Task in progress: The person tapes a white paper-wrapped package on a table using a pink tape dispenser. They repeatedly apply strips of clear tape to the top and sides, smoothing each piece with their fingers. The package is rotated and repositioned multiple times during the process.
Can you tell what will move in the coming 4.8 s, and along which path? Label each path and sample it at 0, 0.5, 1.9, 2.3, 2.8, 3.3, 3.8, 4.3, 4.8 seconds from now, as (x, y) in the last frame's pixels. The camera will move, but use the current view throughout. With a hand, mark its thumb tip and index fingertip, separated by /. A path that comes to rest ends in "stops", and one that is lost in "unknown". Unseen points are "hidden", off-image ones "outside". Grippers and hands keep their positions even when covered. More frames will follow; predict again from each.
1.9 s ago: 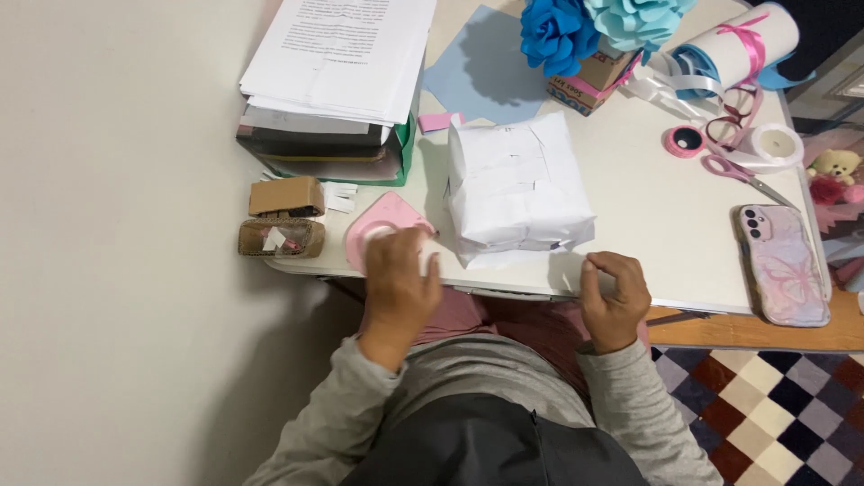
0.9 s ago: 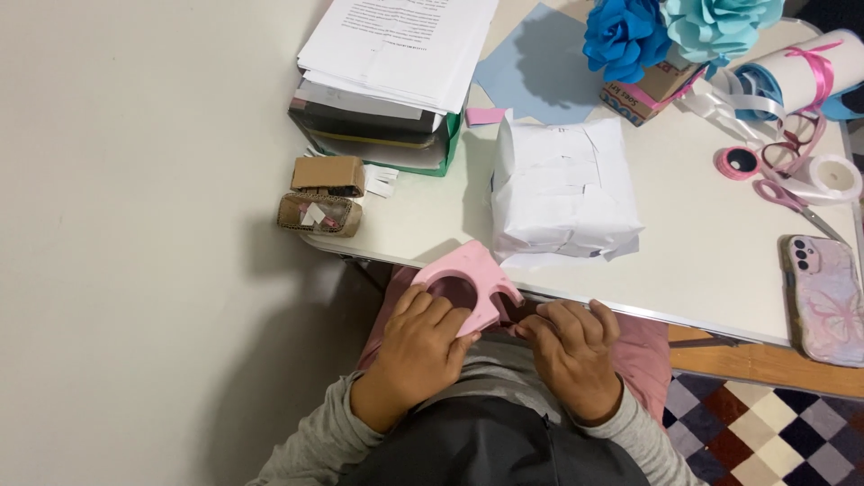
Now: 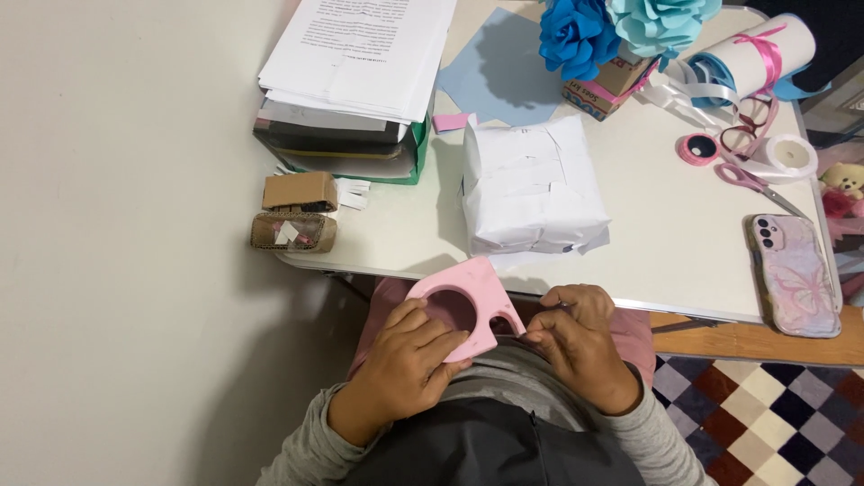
pink tape dispenser: (462, 308) (476, 327) (390, 224) stops
left hand: (469, 359)/(468, 336) (464, 384)/(467, 357) (580, 235)/(609, 205) (583, 233)/(605, 210) stops
right hand: (531, 329)/(533, 330) (547, 333)/(543, 337) (576, 253)/(603, 244) (590, 248)/(635, 234) (586, 244)/(624, 232) (592, 253)/(610, 243) (579, 258)/(577, 251) (579, 258)/(589, 252) (580, 243)/(608, 242)

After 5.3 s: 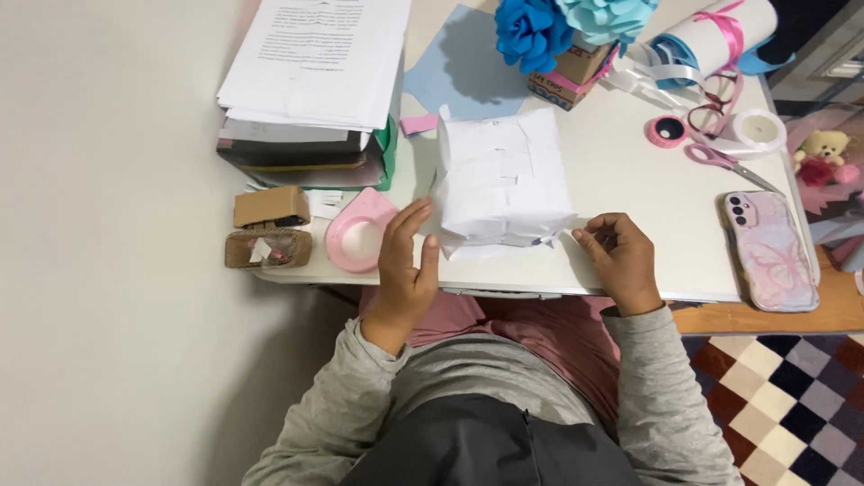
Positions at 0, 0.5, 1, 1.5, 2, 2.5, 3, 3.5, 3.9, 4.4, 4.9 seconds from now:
pink tape dispenser: (362, 231) (362, 231) (362, 231) (362, 231) (362, 231) (362, 231) (362, 231) (362, 231) (362, 231) (370, 226) (380, 253)
white paper-wrapped package: (504, 182) (501, 185) (516, 235) (516, 225) stops
left hand: (434, 238)/(431, 207) (448, 257)/(432, 224) (462, 277)/(447, 259) (453, 243)/(448, 247) (450, 229)/(442, 242) (451, 226)/(442, 223) (449, 235)/(446, 234) (448, 234)/(444, 234) (450, 233)/(447, 234) (394, 249)/(383, 228) (387, 301)/(383, 289)
right hand: (576, 232)/(593, 227) (551, 266)/(585, 207) (576, 286)/(603, 258) (590, 249)/(601, 247) (590, 228)/(602, 243) (590, 223)/(625, 226) (628, 232)/(632, 216) (610, 269)/(633, 235) (564, 273)/(572, 218) (619, 308)/(642, 250) (512, 338)/(542, 313)

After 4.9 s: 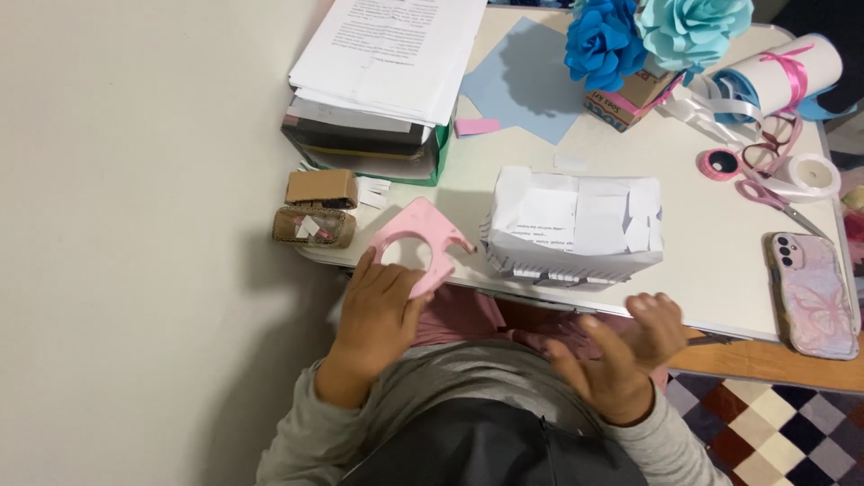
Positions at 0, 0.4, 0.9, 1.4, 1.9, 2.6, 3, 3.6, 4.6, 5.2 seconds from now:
pink tape dispenser: (419, 246) (444, 286) (460, 295) (464, 322) (414, 230) (401, 236) (401, 236) (401, 236) (467, 282) (511, 369)
white paper-wrapped package: (574, 227) (574, 227) (574, 227) (574, 227) (574, 227) (554, 250) (557, 250) (565, 228) (578, 229) (578, 229)
left hand: (425, 291)/(423, 279) (446, 345)/(452, 322) (447, 351)/(459, 334) (423, 357)/(468, 367) (434, 269)/(431, 236) (502, 226)/(494, 235) (498, 224)/(488, 234) (489, 228)/(479, 205) (490, 341)/(475, 317) (493, 400)/(487, 387)
right hand: (551, 341)/(586, 320) (484, 305)/(497, 298) (544, 331)/(552, 340) (610, 311)/(607, 303) (625, 281)/(610, 263) (514, 234)/(491, 202) (518, 225)/(503, 178) (562, 201)/(581, 150) (525, 322)/(531, 325) (597, 308)/(599, 304)

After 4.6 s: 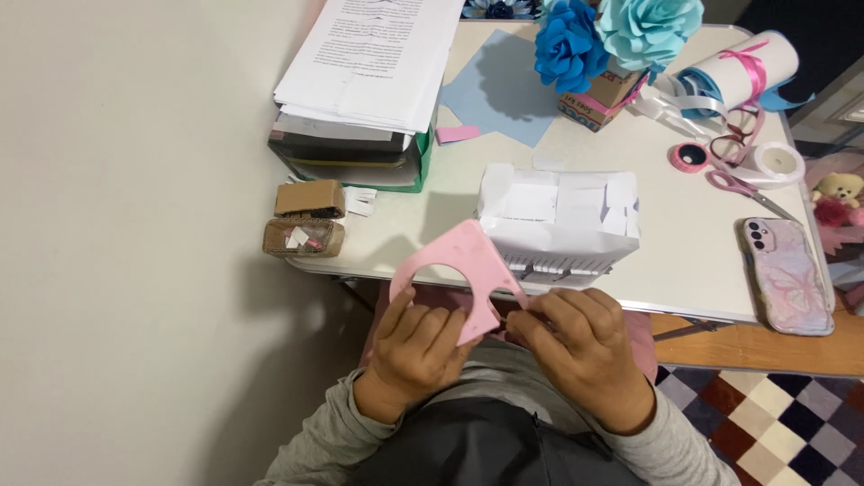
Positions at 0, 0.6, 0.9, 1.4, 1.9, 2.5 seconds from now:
pink tape dispenser: (452, 279) (499, 360) (396, 235) stops
left hand: (478, 335)/(462, 314) (483, 392)/(477, 380) (418, 271)/(405, 274) (481, 271)/(484, 237) (586, 272)/(612, 244) (583, 268)/(614, 244)
right hand: (510, 314)/(515, 317) (579, 299)/(582, 295) (623, 274)/(678, 240) (621, 238)/(666, 209) (656, 224)/(669, 212) (631, 237)/(621, 244)

